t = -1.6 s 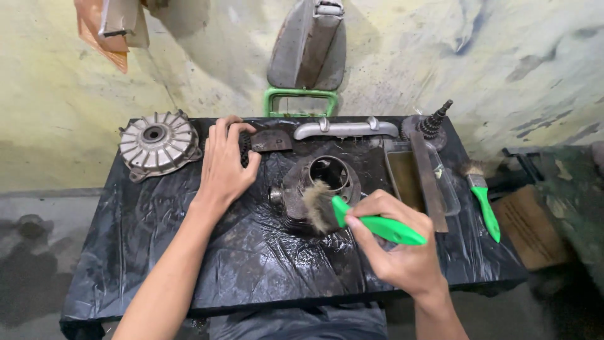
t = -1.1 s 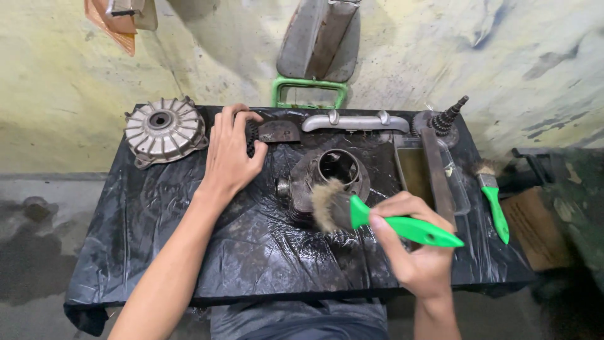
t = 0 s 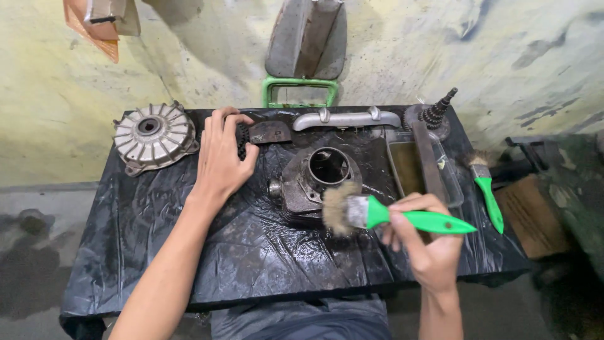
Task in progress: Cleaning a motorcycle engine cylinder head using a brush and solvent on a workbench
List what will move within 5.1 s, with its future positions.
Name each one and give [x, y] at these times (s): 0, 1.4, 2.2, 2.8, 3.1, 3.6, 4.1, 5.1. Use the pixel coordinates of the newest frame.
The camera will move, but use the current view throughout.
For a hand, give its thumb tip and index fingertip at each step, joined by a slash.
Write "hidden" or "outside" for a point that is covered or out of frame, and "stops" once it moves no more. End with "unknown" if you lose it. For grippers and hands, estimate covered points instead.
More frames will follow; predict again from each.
green-handled brush with frayed bristles: [389, 216] [416, 172] [340, 113] [306, 143] [308, 155] [324, 155] [322, 156] [297, 152]
right hand: [393, 215]/[396, 216] [429, 161]/[421, 164] [332, 104]/[332, 108] [297, 135]/[299, 137] [295, 154]/[298, 157] [312, 146]/[317, 153] [315, 149]/[317, 158] [278, 149]/[300, 148]

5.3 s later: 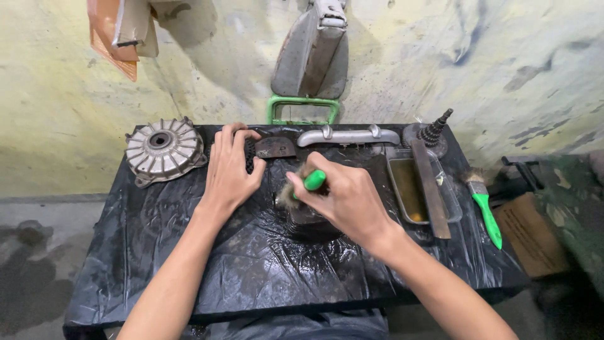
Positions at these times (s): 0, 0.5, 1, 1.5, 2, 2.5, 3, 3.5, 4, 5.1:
green-handled brush with frayed bristles: [304, 186] [305, 187] [318, 196] [384, 219] [409, 213] [414, 213] [411, 210] [374, 137] [304, 159] [345, 192]
right hand: [288, 182]/[307, 183] [288, 181]/[307, 184] [304, 196]/[316, 201] [373, 209]/[384, 222] [411, 199]/[416, 211] [430, 200]/[414, 204] [430, 193]/[413, 199] [370, 120]/[367, 131] [296, 155]/[299, 160] [337, 180]/[334, 191]

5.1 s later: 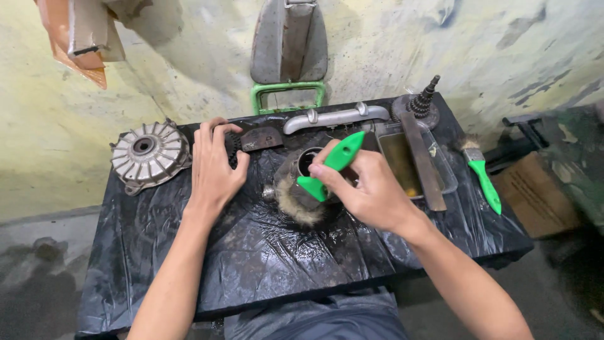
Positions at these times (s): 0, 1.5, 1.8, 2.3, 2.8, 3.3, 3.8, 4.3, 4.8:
green-handled brush with frayed bristles: [324, 177] [338, 109] [292, 119] [288, 150] [292, 143] [295, 143] [296, 151] [293, 163] [294, 168]
right hand: [313, 165]/[312, 177] [328, 92]/[330, 107] [282, 115]/[294, 121] [275, 138]/[278, 146] [281, 124]/[290, 139] [288, 125]/[304, 138] [288, 130]/[302, 145] [287, 144]/[297, 163] [284, 151]/[293, 165]

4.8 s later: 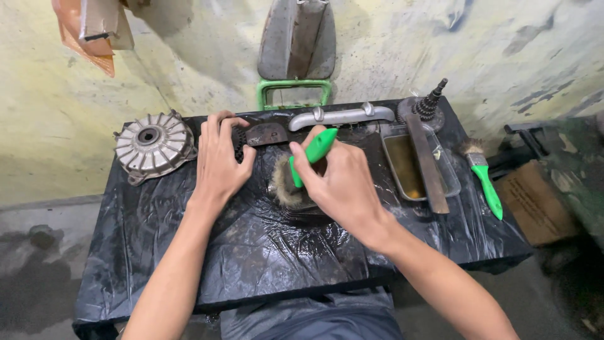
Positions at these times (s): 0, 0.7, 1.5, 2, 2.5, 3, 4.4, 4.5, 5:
green-handled brush with frayed bristles: [303, 165] [288, 176] [316, 166] [309, 166] [263, 152] [265, 161] [302, 189] [320, 193] [335, 195]
left hand: [248, 149]/[245, 127] [248, 149]/[245, 128] [247, 149]/[244, 128] [246, 149]/[243, 128] [236, 146]/[235, 125] [227, 145]/[224, 123] [230, 145]/[229, 121] stops
right hand: [294, 147]/[302, 162] [277, 162]/[288, 178] [306, 147]/[315, 164] [300, 147]/[308, 162] [251, 142]/[267, 149] [255, 153]/[268, 159] [297, 208]/[306, 188] [315, 203]/[326, 197] [332, 185]/[335, 191]

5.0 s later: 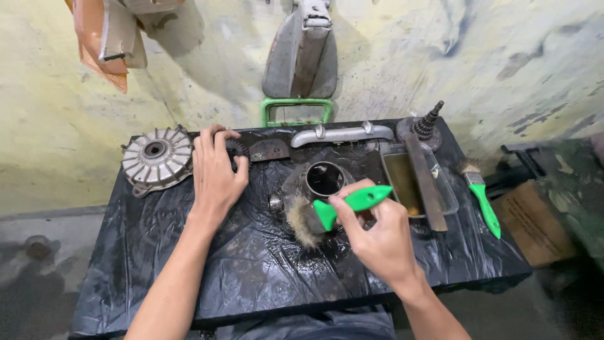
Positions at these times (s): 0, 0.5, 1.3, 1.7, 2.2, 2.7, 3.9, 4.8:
green-handled brush with frayed bristles: [336, 210] [344, 206] [417, 191] [406, 171] [384, 146] [400, 158] [399, 182] [395, 178]
right hand: [333, 200]/[336, 206] [348, 190]/[343, 196] [424, 173]/[418, 180] [417, 151]/[411, 161] [390, 130]/[382, 139] [412, 141]/[405, 148] [419, 178]/[408, 175] [415, 173]/[401, 173]

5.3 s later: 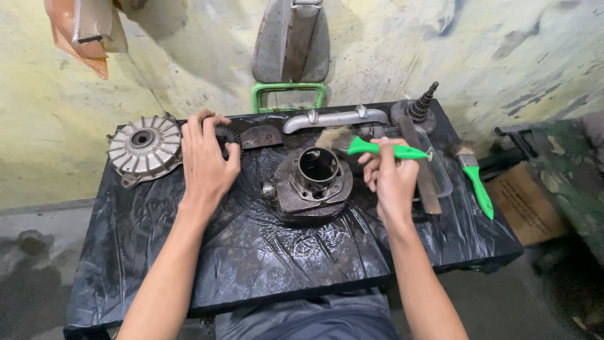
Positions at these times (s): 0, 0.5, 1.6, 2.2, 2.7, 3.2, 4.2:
green-handled brush with frayed bristles: [370, 147] [399, 183] [288, 156] [354, 189] [380, 205] [380, 209] [352, 216]
right hand: [384, 139]/[373, 143] [421, 175]/[408, 176] [287, 140]/[289, 152] [360, 169]/[350, 182] [391, 189]/[376, 199] [398, 195]/[386, 205] [349, 218]/[344, 219]

